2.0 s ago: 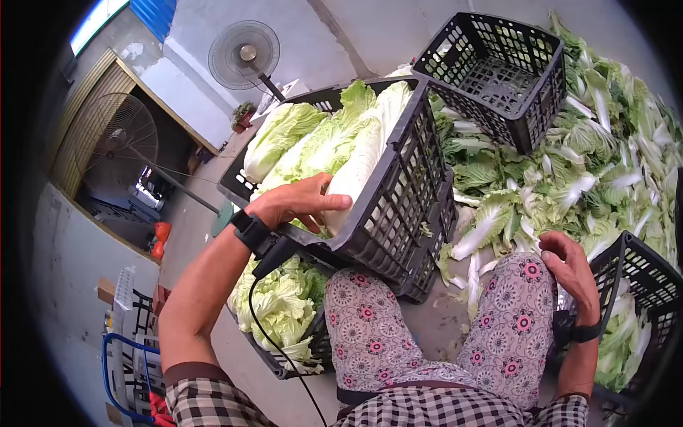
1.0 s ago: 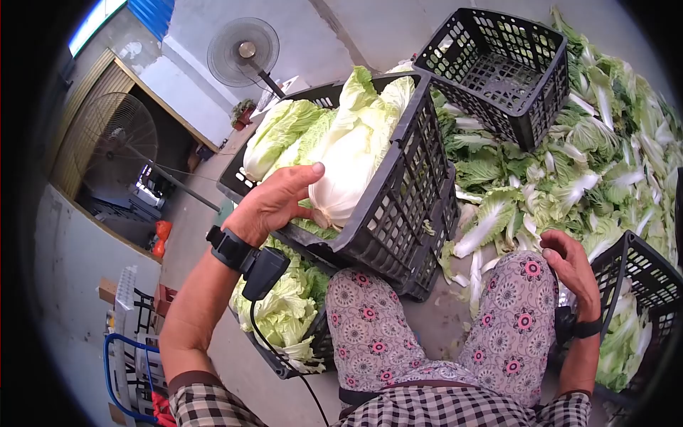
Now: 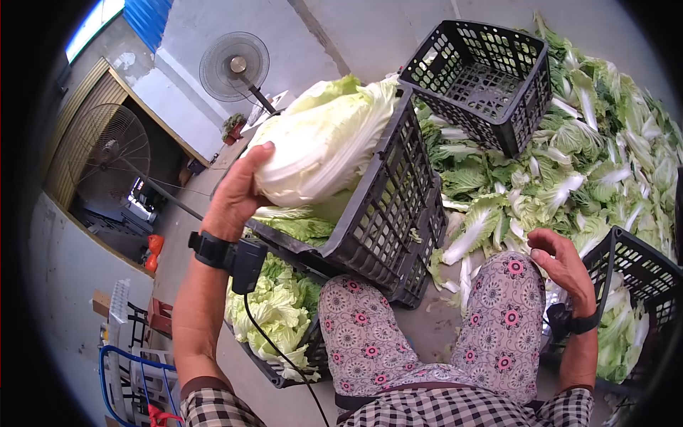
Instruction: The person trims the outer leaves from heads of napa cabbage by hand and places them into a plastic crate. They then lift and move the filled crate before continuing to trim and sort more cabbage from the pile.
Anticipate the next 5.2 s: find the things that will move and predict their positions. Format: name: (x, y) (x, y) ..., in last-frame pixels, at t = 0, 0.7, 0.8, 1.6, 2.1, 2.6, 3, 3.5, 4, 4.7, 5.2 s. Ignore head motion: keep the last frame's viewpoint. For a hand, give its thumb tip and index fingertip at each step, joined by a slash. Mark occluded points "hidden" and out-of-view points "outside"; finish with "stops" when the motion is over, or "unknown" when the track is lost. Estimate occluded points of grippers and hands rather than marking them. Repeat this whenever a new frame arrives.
large pale napa cabbage: (320, 144) (479, 110) (547, 212) (477, 234) (450, 232) (439, 260) (548, 282) (656, 265) (655, 289) (639, 311) (620, 314)
outer cabbage leaf: hidden hidden hidden (422, 262) (403, 274) (358, 315) (413, 262) (470, 248) (537, 252) (537, 252) hidden
left hand: (270, 143)/(286, 141) (427, 73)/outside (521, 191)/(508, 76) (455, 196)/(419, 71) (397, 229)/(404, 167) (380, 209)/(395, 180) (317, 92)/(327, 80) (408, 107)/(385, 70) (468, 262)/(474, 235) (366, 221)/(362, 199) (372, 229)/(367, 206)
right hand: (534, 254)/(533, 238) (616, 287)/(625, 258) (649, 316)/(662, 283) (498, 249)/(521, 145) (479, 265)/(501, 155) (474, 290)/(475, 180) (584, 265)/(572, 202) unknown

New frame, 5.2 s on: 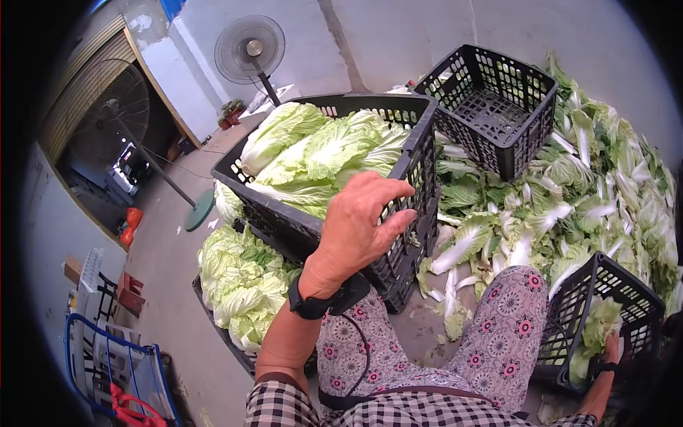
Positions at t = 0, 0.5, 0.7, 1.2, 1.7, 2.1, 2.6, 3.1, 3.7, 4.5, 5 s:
leafy green napa cabbage: (280, 133) (280, 133) (280, 133) (280, 133) (280, 133) (288, 130) (281, 105) (292, 74) (525, 225) (600, 239) (649, 299)
left hand: (407, 215)/(405, 193) (398, 217)/(396, 192) (323, 178)/(319, 158) (252, 167)/(252, 166) (250, 161)/(238, 144) (270, 155)/(253, 143) (261, 114)/(253, 114) (233, 88)/(264, 81) (446, 177)/(475, 229) (480, 262)/(482, 240) (457, 278)/(463, 266)
right hand: (607, 332)/(609, 331) (653, 294)/(655, 288) (646, 255)/(646, 239) (505, 254)/(505, 245) (482, 246)/(481, 242) (481, 243)/(479, 240) (489, 245)/(485, 242) (515, 231)/(536, 184) (536, 249)/(561, 197) (628, 249)/(616, 225) unknown

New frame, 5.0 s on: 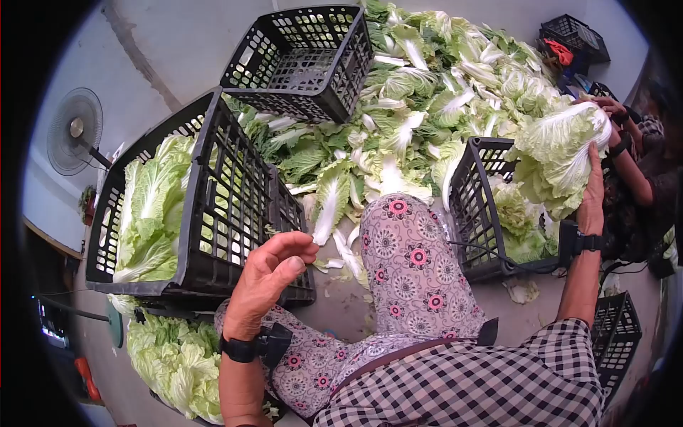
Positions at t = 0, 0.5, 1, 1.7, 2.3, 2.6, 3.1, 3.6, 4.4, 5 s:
leafy green napa cabbage: (560, 155) (512, 208) (512, 208) hidden hidden hidden hidden hidden hidden hidden
slender napa cabbage: (148, 266) (148, 266) (148, 266) (148, 266) (148, 266) (147, 269) (132, 258) hidden (372, 139) (557, 171)
left hand: (302, 261)/(310, 240) (273, 280)/(268, 255) (108, 303)/(106, 292) (117, 262)/(112, 252) (118, 254)/(118, 268) (111, 251)/(111, 254) (95, 256)/(94, 249) unknown
right hand: (589, 143)/(573, 133) (540, 180)/(538, 181) (483, 104)/(476, 94) (303, 229)/(300, 207) (321, 223)/(322, 211) (320, 218)/(321, 210) (331, 217)/(325, 206) (323, 165)/(332, 84) (407, 104)/(408, 69) (580, 147)/(590, 123)

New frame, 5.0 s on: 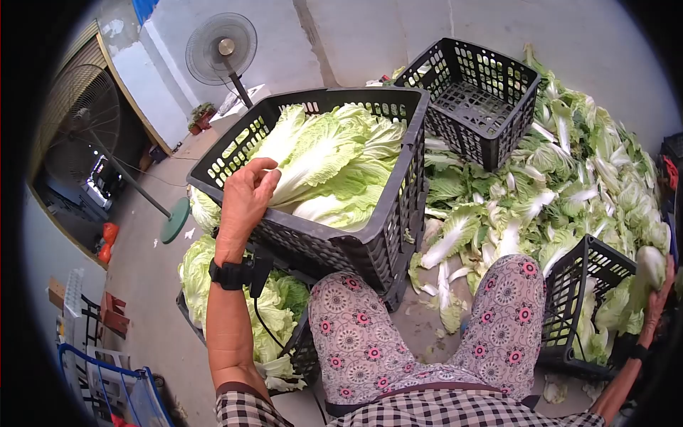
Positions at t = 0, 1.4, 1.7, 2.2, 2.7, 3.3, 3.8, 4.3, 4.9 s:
slender napa cabbage: (635, 290) (622, 260) (622, 260) (622, 260) (622, 260) hidden hidden hidden hidden
napa cabbage with broad veined leaf: (318, 158) (318, 158) (328, 156) (329, 155) (323, 147) (429, 25) (526, 226) (529, 228) (666, 251)
left hand: (276, 172)/(273, 169) (278, 192)/(262, 180) (281, 189)/(263, 185) (283, 185)/(273, 168) (256, 141)/(255, 139) (321, 57)/outside (479, 237)/(516, 212) (449, 228)/(486, 175) (377, 202)/(374, 183)
right hand: (658, 276)/(672, 256) (499, 276)/(491, 251) (501, 273)/(492, 247) (501, 273)/(493, 249) (500, 274)/(492, 249) (550, 237)/(563, 192) (540, 260)/(569, 173) (539, 251)/(549, 189) (662, 249)/(680, 244)

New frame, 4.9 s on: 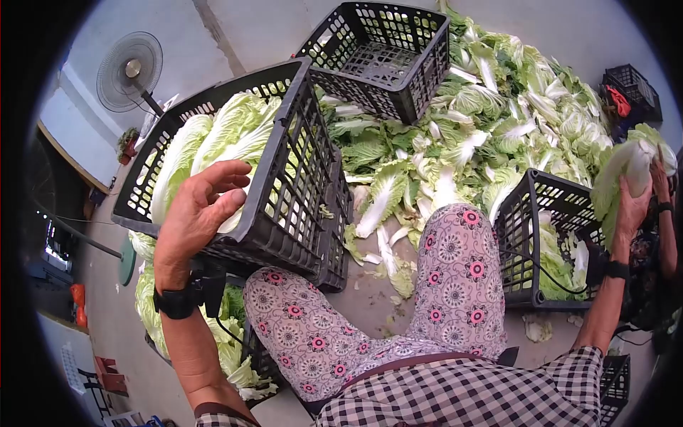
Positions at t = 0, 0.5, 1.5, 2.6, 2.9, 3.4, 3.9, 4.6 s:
napa cabbage with broad veined leaf: (630, 176) (561, 252) stops
long white-ribbed napa cabbage: (179, 162) (179, 162) (179, 162) (181, 169) (179, 167) (127, 118) (244, 67) (508, 139)
left hand: (247, 193)/(247, 173) (242, 196)/(244, 174) (152, 175)/(160, 174) (185, 184)/(169, 168) (180, 181)/(170, 159) (116, 138)/(107, 111) (141, 35)/(201, 27) (384, 186)/(388, 163)
right hand: (624, 174)/(645, 167) (562, 242)/(565, 231) (403, 248)/(394, 217) (406, 229)/(395, 202) (400, 225)/(390, 201) (395, 230)/(388, 207) (418, 199)/(473, 88) (556, 176)/(549, 136)

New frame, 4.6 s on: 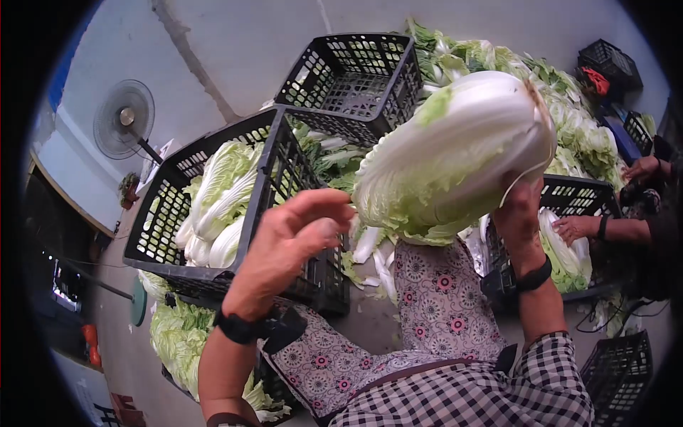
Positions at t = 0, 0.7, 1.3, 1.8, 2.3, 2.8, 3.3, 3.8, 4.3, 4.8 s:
long white-ribbed napa cabbage: (459, 155) (550, 199) (561, 231) (551, 241) stops
plump green-tipped napa cabbage: (224, 187) (224, 187) (224, 187) (224, 187) (224, 187) (224, 187) (224, 187) (224, 187) (228, 180) (198, 179)
left hand: (335, 221)/(344, 199) (232, 246)/(234, 231) (230, 248)/(235, 236) (231, 250)/(234, 239) (229, 251)/(233, 241) (189, 236)/(191, 223) (179, 181)/(174, 180) (202, 202)/(184, 202) (214, 194)/(206, 206) (154, 181)/(169, 184)
right hand: (506, 180)/(503, 141) (609, 172)/(590, 163) (586, 211)/(575, 214) (558, 237)/(563, 227) (411, 231)/(400, 198) (395, 274)/(383, 242) (395, 262)/(384, 235) (400, 250)/(387, 225) (398, 249)/(386, 223) (403, 254)/(395, 226)

